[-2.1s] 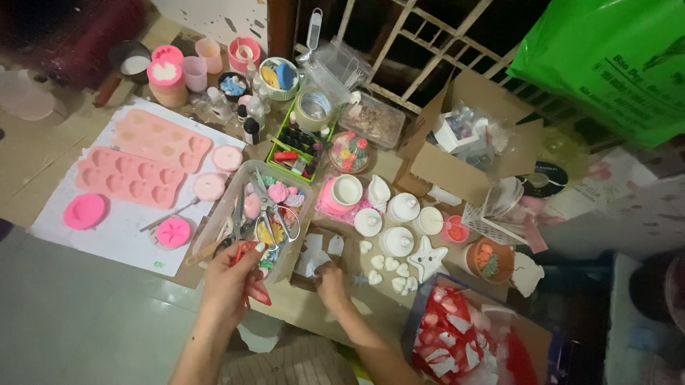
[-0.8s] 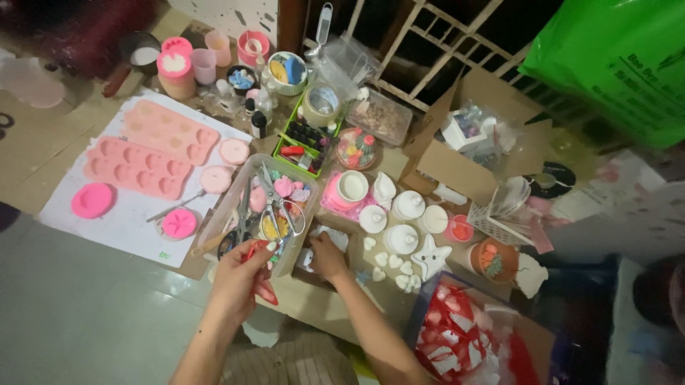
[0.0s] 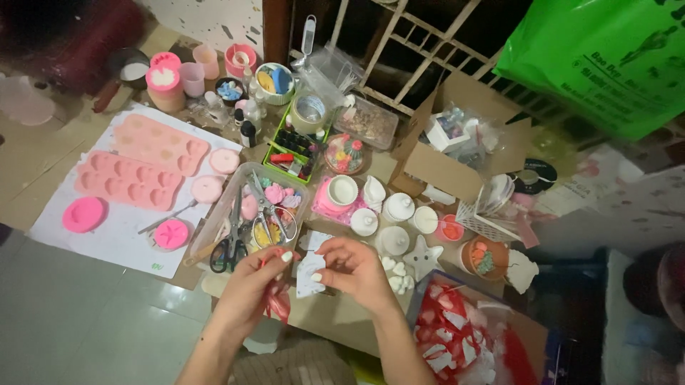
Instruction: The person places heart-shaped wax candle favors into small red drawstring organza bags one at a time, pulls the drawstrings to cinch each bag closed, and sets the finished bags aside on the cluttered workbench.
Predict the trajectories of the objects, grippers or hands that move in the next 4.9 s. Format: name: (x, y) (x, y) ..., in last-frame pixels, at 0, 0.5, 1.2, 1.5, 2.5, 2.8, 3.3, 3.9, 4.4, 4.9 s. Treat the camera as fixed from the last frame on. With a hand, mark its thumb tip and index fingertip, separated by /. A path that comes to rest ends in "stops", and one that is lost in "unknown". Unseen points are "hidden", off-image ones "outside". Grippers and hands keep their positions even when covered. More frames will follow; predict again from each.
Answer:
red organza bag with heart favor: (277, 302) (287, 312) (329, 330) (359, 339) (423, 338) (425, 334) (438, 347) (432, 351) (433, 339) (426, 329)
white paper gift tag: (309, 275) (321, 287) (368, 314) (405, 335) (455, 350) (456, 350) (461, 364) (462, 367) (462, 370) (455, 359)
left hand: (284, 258)/(295, 259) (304, 272)/(310, 274) (349, 288)/(357, 290) (386, 302)/(391, 299) (434, 323)/(439, 313) (436, 330)/(436, 316) (434, 342)/(427, 329) (433, 351)/(440, 313) (438, 347)/(438, 318) (429, 335)/(431, 300)
right hand: (318, 276)/(320, 254) (328, 279)/(320, 260) (372, 302)/(376, 283) (412, 317)/(416, 313) (456, 323)/(456, 322) (480, 345)/(478, 341) (479, 340)/(484, 337) (447, 366)/(444, 349) (465, 340)/(468, 334) (466, 329)/(465, 323)

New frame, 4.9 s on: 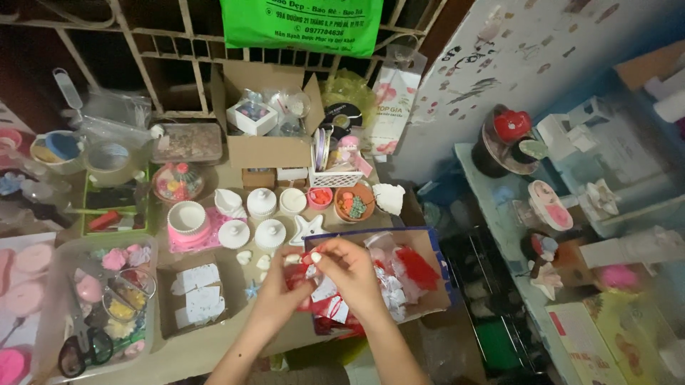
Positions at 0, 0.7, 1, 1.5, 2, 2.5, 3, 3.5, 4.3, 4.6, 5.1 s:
red organza bag with heart favor: (299, 280) (302, 286) (297, 288) (296, 286) (298, 284) (296, 284) (294, 291) (290, 290) (294, 289) (290, 292) (280, 297)
white paper gift tag: (322, 287) (321, 282) hidden hidden hidden hidden hidden hidden (316, 273) (315, 276) (305, 306)
left hand: (311, 284)/(303, 256) (298, 265)/(302, 262) (292, 264)/(296, 262) (291, 265)/(295, 263) (291, 265)/(296, 260) (285, 264)/(289, 262) (282, 270)/(289, 267) (275, 263)/(280, 262) (269, 263)/(275, 260) (260, 263)/(264, 261) (252, 261)/(256, 259)
right hand: (318, 258)/(316, 254) (318, 254)/(323, 247) (314, 269)/(308, 249) (309, 265)/(302, 257) (309, 267)/(305, 262) (305, 268)/(299, 263) (303, 279)/(297, 273) (306, 296)/(301, 289) (328, 300)/(325, 291) (323, 304)/(320, 299) (326, 324)/(319, 320)

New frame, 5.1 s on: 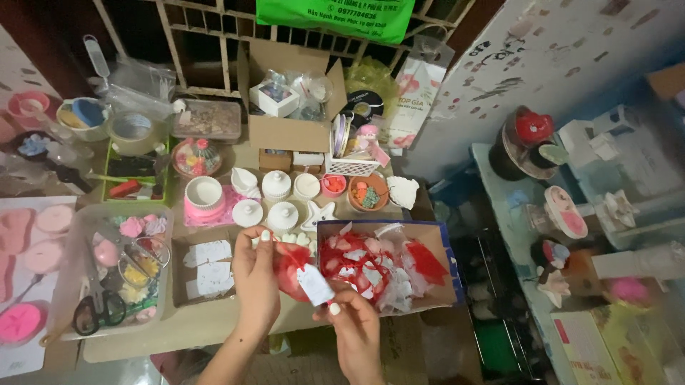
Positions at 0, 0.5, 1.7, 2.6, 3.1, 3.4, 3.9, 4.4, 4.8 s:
red organza bag with heart favor: (291, 274) (308, 281) hidden hidden hidden hidden hidden hidden hidden
red organza drawstring bag: (425, 261) (425, 261) (422, 254) (165, 250) (138, 253) (160, 236) (155, 245) (206, 267) (222, 278)
white wax heart: hidden hidden (312, 246) (312, 246) (293, 238) (270, 233) (55, 189) (141, 220) (159, 237)
left hand: (266, 236)/(269, 234) (276, 230)/(284, 236) (296, 271)/(298, 262) (160, 243)/(163, 241) (149, 258)/(149, 251) (174, 249)/(169, 236) (176, 261)/(178, 247) (217, 240)/(232, 243) (243, 258)/(258, 244)
right hand: (334, 303)/(327, 299) (342, 314)/(340, 318) (428, 263)/(429, 262) (283, 294)/(285, 291) (302, 254)/(310, 244) (287, 251)/(296, 244) (200, 245)/(205, 226) (233, 226)/(229, 228) (245, 254)/(242, 239)

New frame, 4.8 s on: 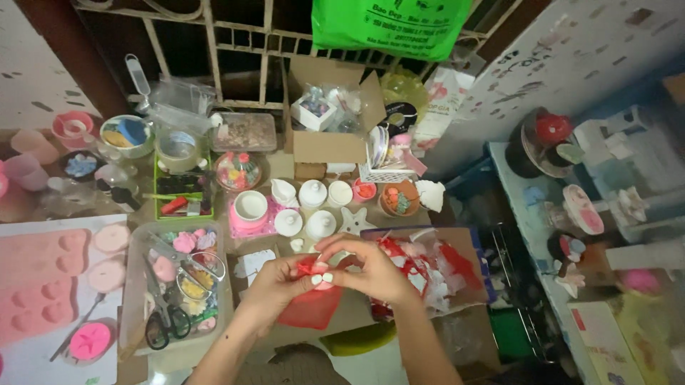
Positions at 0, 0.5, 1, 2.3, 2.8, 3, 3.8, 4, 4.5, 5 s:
red organza drawstring bag: (312, 298) (337, 307) (347, 320) (368, 275) (356, 273) (352, 273) (345, 277) (346, 286) (348, 289) (350, 284)
white wax heart: (322, 280) (364, 300) (380, 314) (405, 292) (390, 287) (384, 285) (374, 290) stops
left hand: (321, 277)/(328, 262) (341, 289)/(337, 257) (341, 278)/(343, 281) (348, 247)/(353, 250) (323, 242)/(336, 243) (311, 242)/(327, 244) (333, 254)/(335, 244) (329, 263)/(330, 244) (330, 262)/(330, 243) (342, 265)/(339, 248)
right hand: (327, 275)/(323, 260) (352, 291)/(343, 283) (358, 294)/(349, 290) (390, 252)/(385, 249) (393, 258)/(390, 255) (399, 258)/(396, 258) (349, 250)/(347, 243) (337, 261)/(338, 244) (340, 261)/(338, 249) (349, 242)/(345, 239)

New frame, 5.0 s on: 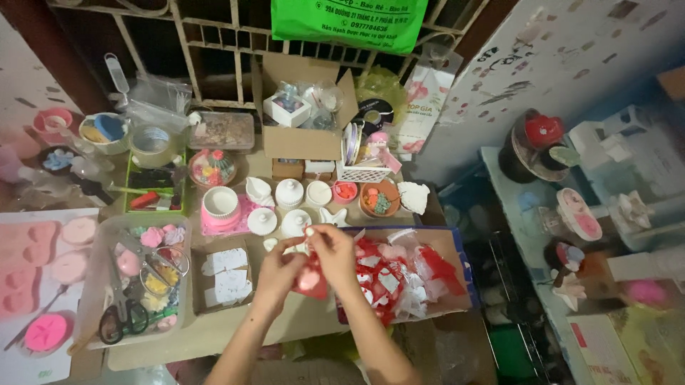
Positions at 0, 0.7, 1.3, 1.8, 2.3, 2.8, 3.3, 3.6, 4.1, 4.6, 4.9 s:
red organza drawstring bag: (310, 277) (314, 269) (314, 267) (312, 265) (310, 267) (308, 269) (307, 266) (306, 262) (303, 265) (304, 254) (282, 271)
white wax heart: (308, 279) (314, 273) (314, 269) (311, 265) (307, 268) (306, 270) (305, 266) (304, 261) (303, 265) (306, 257) (286, 261)
left hand: (303, 257)/(303, 241) (300, 241)/(303, 224) (305, 240)/(311, 241) (303, 237)/(307, 240) (297, 235)/(303, 238) (296, 237)/(302, 239) (293, 239)/(299, 239) (287, 237)/(294, 238) (273, 236)/(278, 236) (258, 236)/(264, 237) (286, 275)/(279, 231)
right hand: (310, 233)/(307, 230) (320, 239)/(315, 240) (323, 237)/(320, 232) (316, 245)/(316, 240) (323, 261)/(312, 243) (316, 254)/(316, 245) (324, 253)/(321, 247) (332, 253)/(336, 241) (355, 254)/(354, 250) (349, 254)/(349, 255) (315, 243)/(310, 246)

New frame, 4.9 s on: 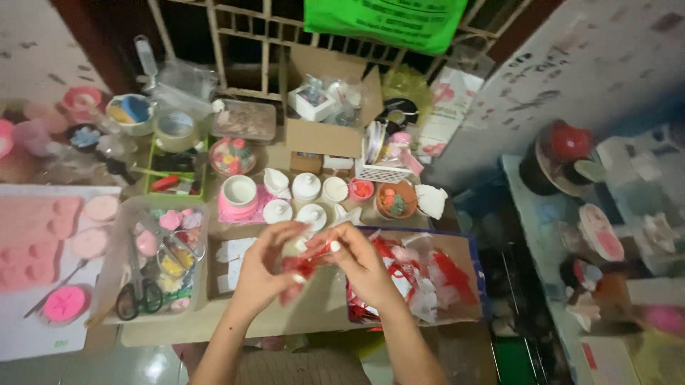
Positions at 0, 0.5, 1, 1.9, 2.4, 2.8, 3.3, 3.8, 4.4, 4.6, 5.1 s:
red organza drawstring bag: (300, 267) (253, 269) (217, 255) (188, 207) (176, 247) (161, 257) (151, 277) (149, 269) stops
white wax heart: (303, 257) (264, 261) (216, 265) (190, 262) (176, 260) (159, 260) (150, 279) (146, 269) stops
white paper gift tag: hidden hidden hidden hidden hidden hidden (221, 263) (221, 263) (228, 264) (232, 253) (222, 249)
left hand: (303, 272)/(299, 226) (262, 261)/(261, 245) (205, 239)/(243, 231) (185, 222)/(189, 194) (187, 226)/(191, 205) (179, 215)/(193, 219) (184, 247)/(190, 250) (170, 233)/(174, 235) (168, 233)/(175, 234) (166, 232)/(174, 233) (162, 235)/(169, 235)
right hand: (334, 242)/(330, 245) (264, 230)/(263, 228) (252, 193)/(249, 192) (218, 187)/(220, 181) (213, 177)/(208, 164) (184, 215)/(176, 210) (188, 230)/(195, 222) (238, 265)/(251, 251) (262, 264)/(264, 262) (261, 254)/(262, 246) (257, 251)/(256, 245)

